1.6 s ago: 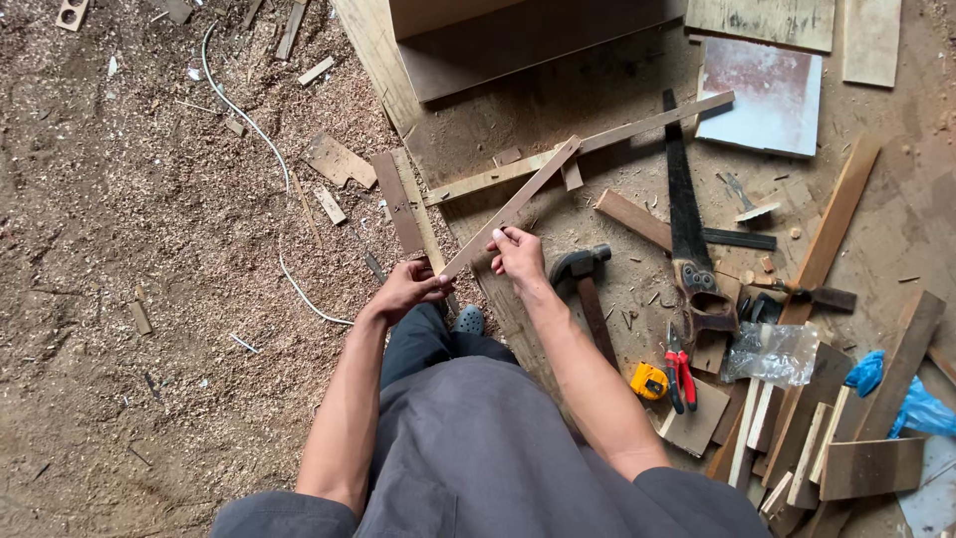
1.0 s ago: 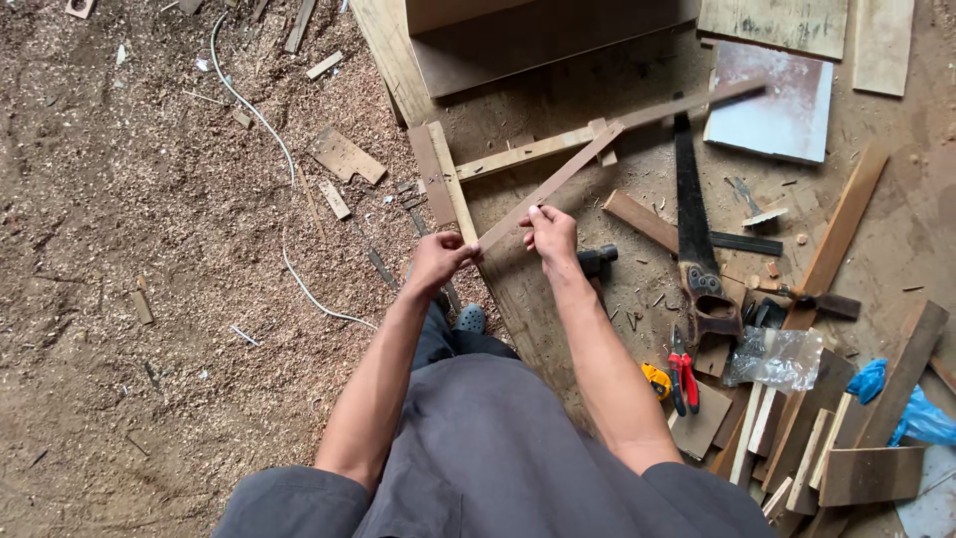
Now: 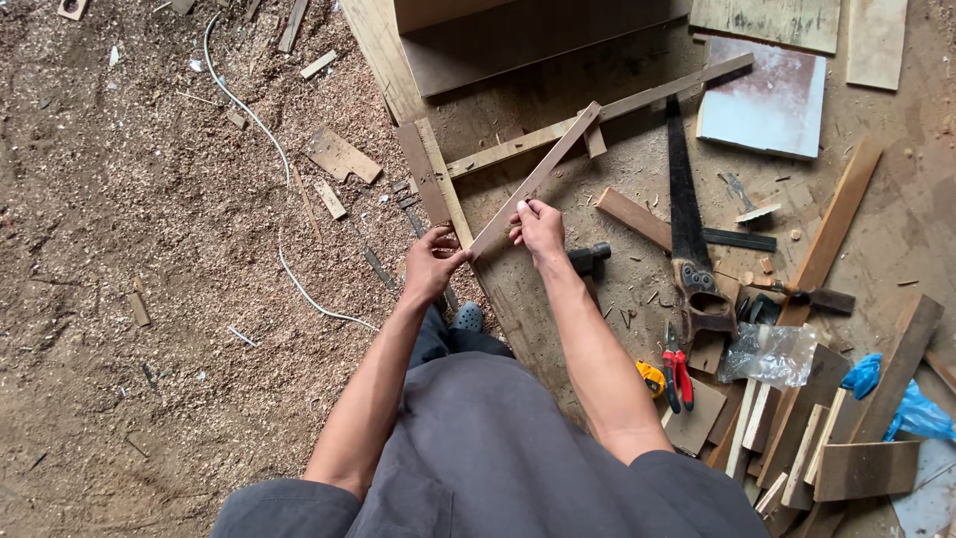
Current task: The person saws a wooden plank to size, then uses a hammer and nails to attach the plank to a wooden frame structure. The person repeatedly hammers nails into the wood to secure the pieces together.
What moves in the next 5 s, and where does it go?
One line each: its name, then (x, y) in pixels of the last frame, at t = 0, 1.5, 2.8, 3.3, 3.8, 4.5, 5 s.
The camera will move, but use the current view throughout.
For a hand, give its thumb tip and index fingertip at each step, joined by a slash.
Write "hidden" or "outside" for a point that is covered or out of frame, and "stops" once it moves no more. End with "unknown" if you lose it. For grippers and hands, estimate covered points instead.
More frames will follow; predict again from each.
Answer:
claw hammer with wooden handle: (587, 271) (587, 271) (587, 271) (587, 271) (587, 271) (674, 352) (631, 328)
small nail: (527, 202) (524, 194) (526, 193) (562, 250) (603, 313) hidden hidden
left hand: (469, 255)/(450, 230) (467, 255)/(458, 241) (468, 249)/(465, 248) (466, 248)/(453, 256) (583, 302)/(563, 304) (626, 327)/(633, 321) (550, 258)/(551, 242)
right hand: (520, 202)/(513, 210) (515, 194)/(508, 205) (518, 193)/(512, 201) (524, 222)/(515, 232) (604, 310)/(609, 312) (619, 347)/(643, 335) (599, 351)/(617, 334)

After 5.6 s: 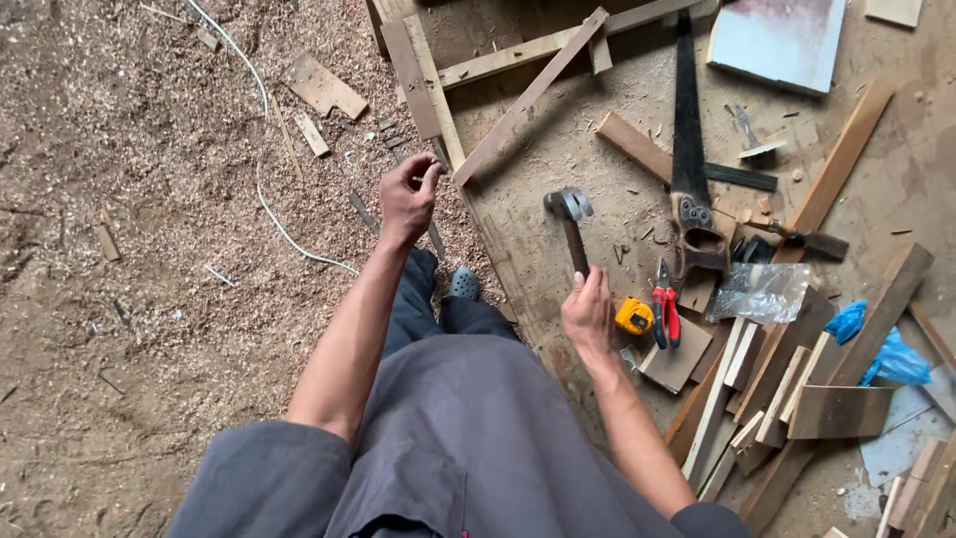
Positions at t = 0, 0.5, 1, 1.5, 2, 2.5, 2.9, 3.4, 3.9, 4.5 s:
claw hammer with wooden handle: (575, 248) (576, 241) (577, 245) (576, 245) (577, 244) (527, 235) (514, 215) (508, 213) (516, 223) (505, 214)
small nail: (438, 161) (454, 164) (457, 165) (457, 164) (458, 163) (460, 169) (459, 173) stops
left hand: (441, 162)/(442, 155) (452, 170)/(455, 162) (455, 173)/(458, 167) (455, 172)/(458, 165) (455, 171)/(458, 164) (454, 178)/(459, 170) (458, 180)/(457, 172) (457, 184)/(456, 176) (460, 193)/(452, 180) (459, 192)/(450, 183)
right hand: (579, 271)/(584, 267) (578, 268)/(584, 266) (579, 269)/(582, 264) (576, 267)/(581, 265) (575, 266)/(577, 270) (529, 253)/(534, 238) (512, 238)/(519, 224) (512, 237)/(519, 233) (517, 248)/(522, 242) (505, 239)/(511, 231)

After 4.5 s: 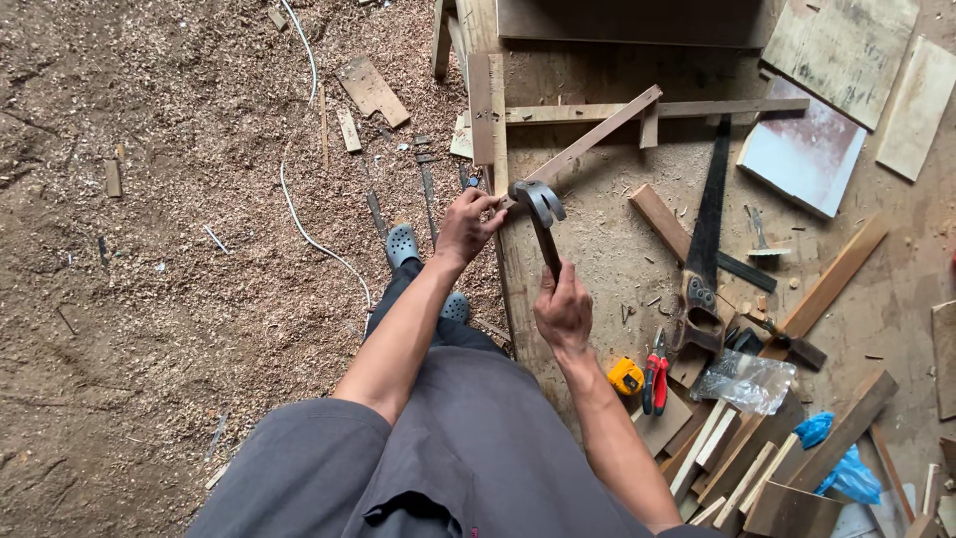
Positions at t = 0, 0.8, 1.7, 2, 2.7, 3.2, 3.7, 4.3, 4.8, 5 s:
claw hammer with wooden handle: (547, 244) (542, 246) (548, 245) (539, 246) (554, 240) (562, 247) (550, 254) (557, 238) (561, 239) (568, 256)
left hand: (503, 213)/(495, 203) (502, 213)/(496, 203) (501, 213)/(495, 200) (501, 213)/(495, 202) (503, 212)/(496, 204) (503, 212)/(496, 205) (506, 214)/(498, 205) (503, 209)/(495, 201) (500, 215)/(491, 207) (507, 229)/(497, 224)
right hand: (547, 266)/(549, 261) (547, 273)/(548, 270) (549, 271)/(549, 270) (544, 270)/(548, 262) (551, 267)/(554, 263) (560, 271)/(561, 272) (549, 273)/(553, 278) (555, 268)/(558, 263) (557, 265)/(557, 274) (566, 280)/(564, 289)

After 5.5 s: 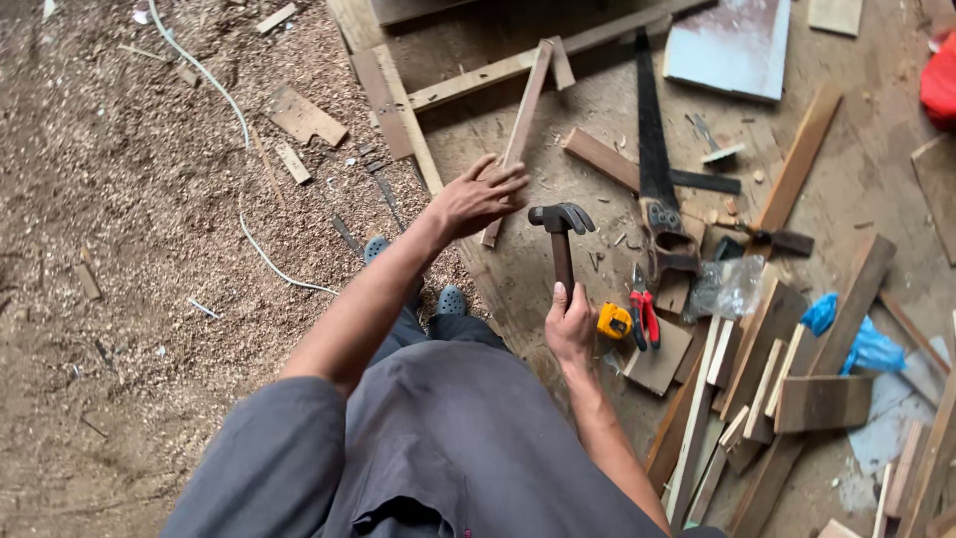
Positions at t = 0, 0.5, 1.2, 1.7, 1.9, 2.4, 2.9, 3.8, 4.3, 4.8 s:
thin reddish wooden strip: (518, 142) (502, 146) (527, 147) (511, 146) (509, 148) (502, 147) (479, 101) (501, 145) (512, 172) (512, 172)
T-shaped wooden frame: (493, 72) (493, 72) (493, 72) (493, 72) (493, 72) (493, 72) (493, 72) (493, 72) (493, 72) (539, 97)
claw hammer with wooden handle: (562, 260) (575, 282) (578, 284) (565, 281) (590, 275) (587, 277) (573, 260) (523, 228) (506, 232) (559, 252)
left hand: (495, 210)/(512, 204) (498, 216)/(524, 181) (535, 221)/(552, 181) (532, 219)/(549, 183) (524, 198)/(549, 193) (523, 199)/(528, 196) (483, 146)/(500, 141) (463, 148)/(471, 144) (405, 146)/(460, 123) (418, 188)/(460, 167)
right hand: (558, 282)/(561, 290) (577, 303)/(567, 315) (574, 307)/(564, 322) (564, 301)/(562, 316) (584, 297)/(577, 312) (583, 298)/(576, 313) (571, 280)/(567, 295) (513, 252)/(513, 268) (492, 251)/(486, 265) (542, 268)/(537, 280)

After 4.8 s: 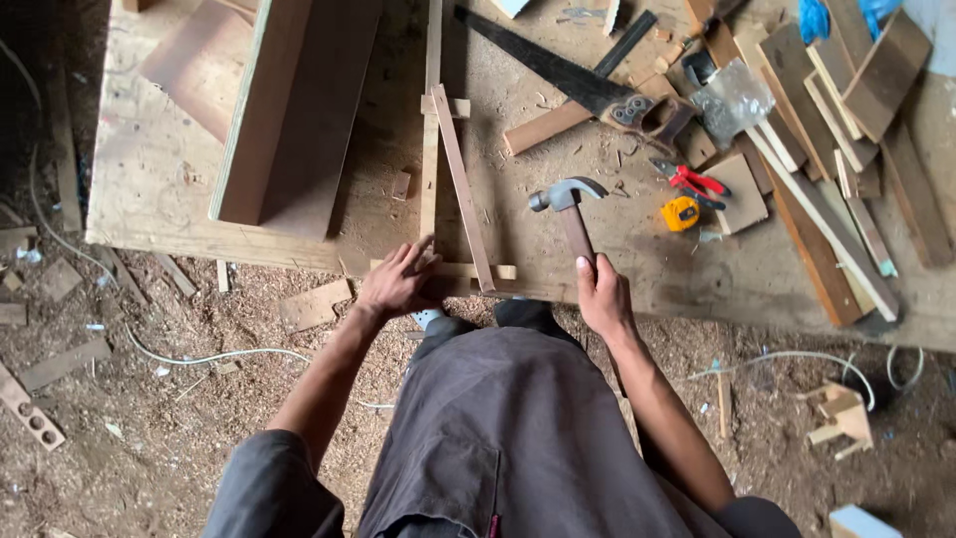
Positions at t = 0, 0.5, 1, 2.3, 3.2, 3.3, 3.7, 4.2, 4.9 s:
thin reddish wooden strip: (463, 188) (463, 188) (460, 147) (472, 146) (466, 142) (465, 143) (467, 139) stops
T-shaped wooden frame: (430, 157) (474, 139) (463, 104) stops
claw hammer with wooden handle: (577, 235) (613, 204) (616, 197) (624, 213) (606, 219) (599, 221) (607, 219) (616, 213) (616, 215)
left hand: (438, 306)/(443, 258) (544, 257)/(518, 214) (523, 180)/(550, 157) (519, 161)/(558, 158) (535, 157)/(549, 148) (536, 157)/(550, 147) (530, 159)/(549, 145) (534, 161)/(551, 145) (525, 163)/(556, 147)
right hand: (579, 261)/(586, 269) (619, 228)/(626, 235) (614, 222)/(619, 232) (613, 237)/(612, 253) (600, 240)/(607, 248) (596, 240)/(603, 249) (601, 238)/(610, 244) (610, 234)/(615, 241) (609, 239)/(608, 246)

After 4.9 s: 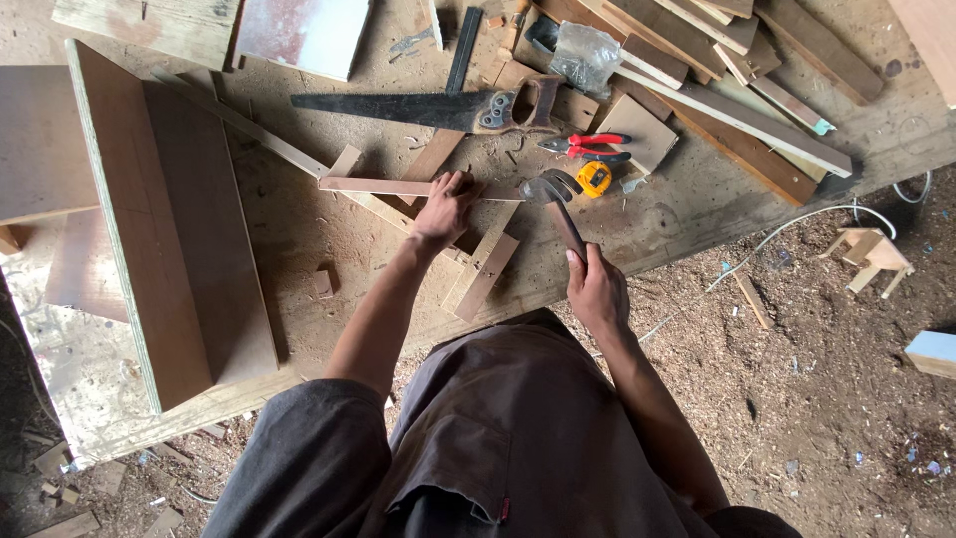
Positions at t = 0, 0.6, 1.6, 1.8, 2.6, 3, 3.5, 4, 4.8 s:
claw hammer with wooden handle: (568, 227) (561, 222) (597, 220) (571, 217) (561, 233) (609, 223) (599, 214) (578, 244) (570, 167)
left hand: (466, 212)/(486, 183) (471, 201)/(484, 184) (468, 204)/(479, 185) (463, 207)/(480, 189) (472, 203)/(478, 188) (467, 202)/(475, 184) (467, 201)/(475, 184) (506, 249)/(462, 225) (519, 235)/(479, 219)
right hand: (571, 254)/(576, 258) (564, 248)/(576, 249) (585, 244)/(593, 241) (566, 240)/(582, 239) (557, 251)/(568, 260) (591, 239)/(606, 236) (591, 234)/(600, 235) (582, 266)/(591, 273) (583, 173)/(591, 194)

